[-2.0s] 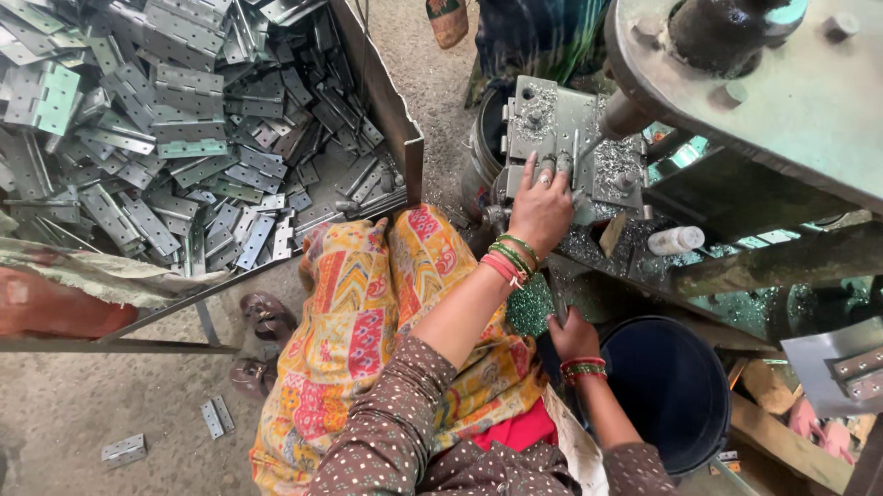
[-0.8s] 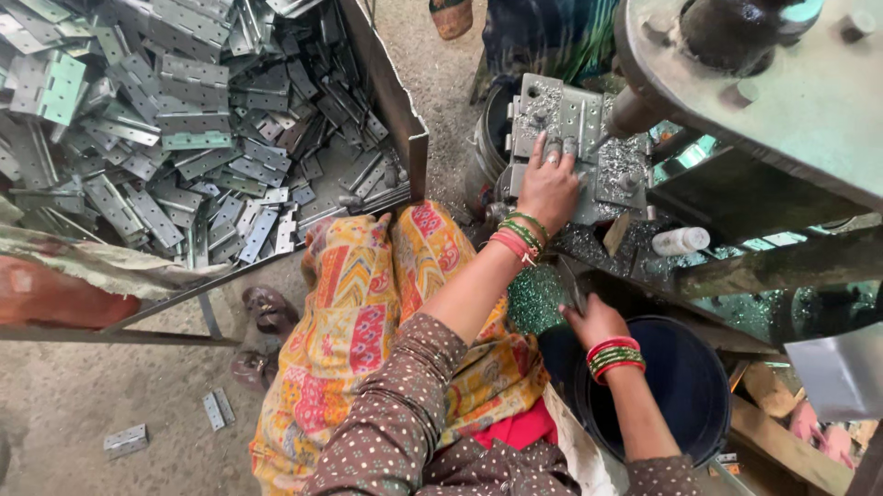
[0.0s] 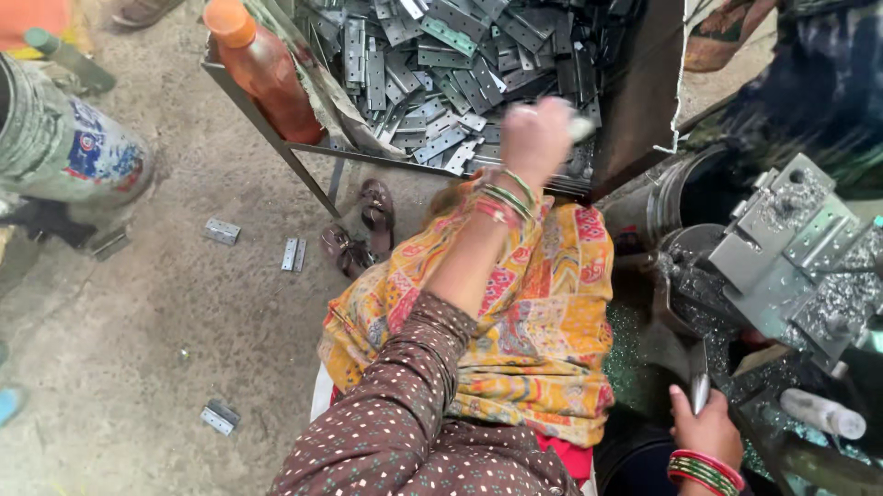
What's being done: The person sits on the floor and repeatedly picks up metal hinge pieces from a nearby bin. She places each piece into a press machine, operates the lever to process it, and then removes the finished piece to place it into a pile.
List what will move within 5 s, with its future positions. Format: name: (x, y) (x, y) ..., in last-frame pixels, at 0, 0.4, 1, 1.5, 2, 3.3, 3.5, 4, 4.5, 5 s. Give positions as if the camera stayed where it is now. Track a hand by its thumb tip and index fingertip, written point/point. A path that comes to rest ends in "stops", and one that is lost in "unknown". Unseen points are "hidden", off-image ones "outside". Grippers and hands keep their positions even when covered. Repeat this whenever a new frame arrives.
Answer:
metal press lever: (697, 361) (700, 358) (700, 363) (698, 364) (696, 368) (698, 375) (694, 376) (691, 379) (683, 378) (673, 376)
steel butt hinge: hidden hidden hidden (414, 104) (551, 122) (658, 160) (708, 203) (794, 309) (798, 291) (799, 288)
left hand: (571, 126)/(560, 123) (440, 132)/(436, 128) (446, 134)/(443, 130) (437, 112)/(436, 110) (551, 139)/(551, 112) (631, 155)/(634, 148) (669, 187)/(671, 183) (722, 299)/(734, 269) (770, 322)/(778, 286) (769, 317)/(769, 290)
right hand: (676, 391)/(704, 398) (676, 390)/(704, 402) (674, 386)/(700, 403) (673, 389)/(704, 407) (670, 393)/(698, 413) (671, 394)/(698, 410) (668, 394)/(696, 408) (665, 395)/(692, 409) (655, 394)/(684, 408) (647, 390)/(673, 397)

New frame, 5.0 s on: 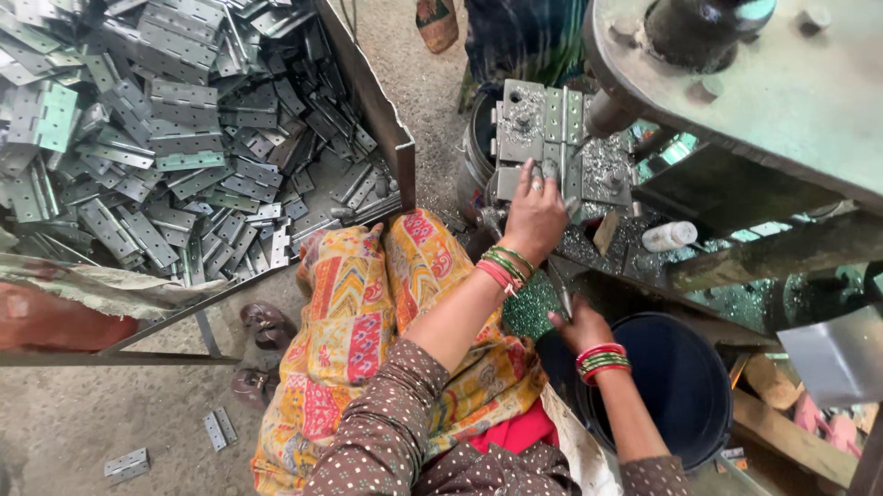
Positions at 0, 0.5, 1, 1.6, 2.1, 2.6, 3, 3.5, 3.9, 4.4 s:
metal press lever: (559, 287) (553, 286) (554, 291) (561, 285) (564, 280) (556, 285) (550, 290) (575, 289) stops
steel butt hinge: (564, 116) (564, 105) (565, 98) (565, 92) hidden hidden hidden hidden hidden hidden
steel butt hinge: (560, 171) (562, 161) (563, 154) (563, 144) (560, 136) (559, 123) (564, 122) (564, 179) (588, 227) (541, 165)
left hand: (561, 204)/(548, 186) (560, 202)/(547, 189) (557, 185)/(552, 169) (555, 185)/(549, 167) (562, 184)/(551, 171) (555, 172)/(549, 160) (557, 169)/(553, 153) (559, 223)/(554, 209) (570, 234)/(566, 221) (561, 184)/(558, 177)
right hand: (551, 311)/(574, 300) (544, 311)/(561, 308) (548, 307)/(567, 302) (556, 309)/(580, 312) (557, 311)/(582, 305) (549, 308)/(575, 295) (549, 309)/(567, 307) (592, 289)/(610, 281) (604, 287)/(624, 276) (603, 290)/(620, 279)

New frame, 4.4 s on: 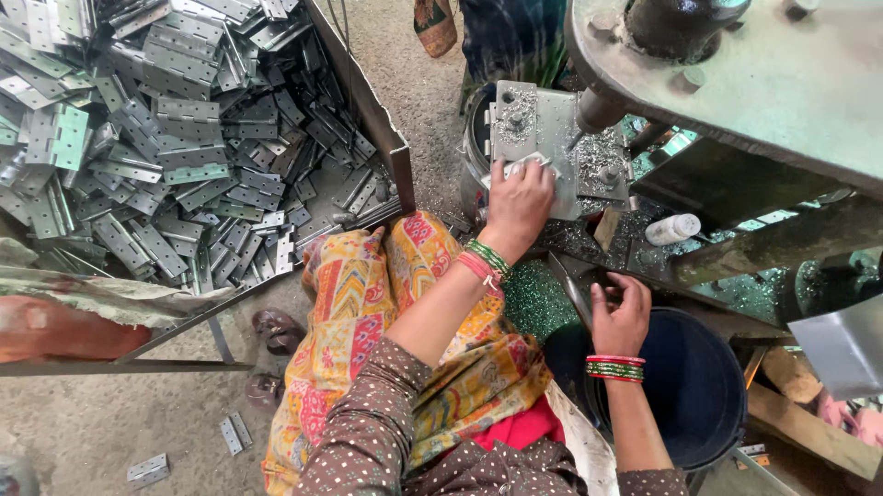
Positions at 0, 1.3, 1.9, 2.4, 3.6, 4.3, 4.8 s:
metal press lever: (571, 287) (565, 283) (554, 294) (562, 281) (564, 289) (558, 285) (554, 267)
steel butt hinge: (530, 168) (556, 178) (557, 175) (559, 158) (561, 133) (558, 126) (558, 126)
left hand: (549, 186)/(546, 179) (553, 203)/(546, 184) (553, 198)/(547, 179) (553, 183)/(549, 165) (550, 194)/(548, 189) (503, 189)/(501, 175) (282, 201)/(252, 188)
right hand: (596, 290)/(612, 278) (553, 300)/(580, 302) (545, 314)/(561, 316) (556, 305)/(580, 308) (560, 314)/(586, 313) (558, 309)/(584, 317) (564, 300)/(588, 305)

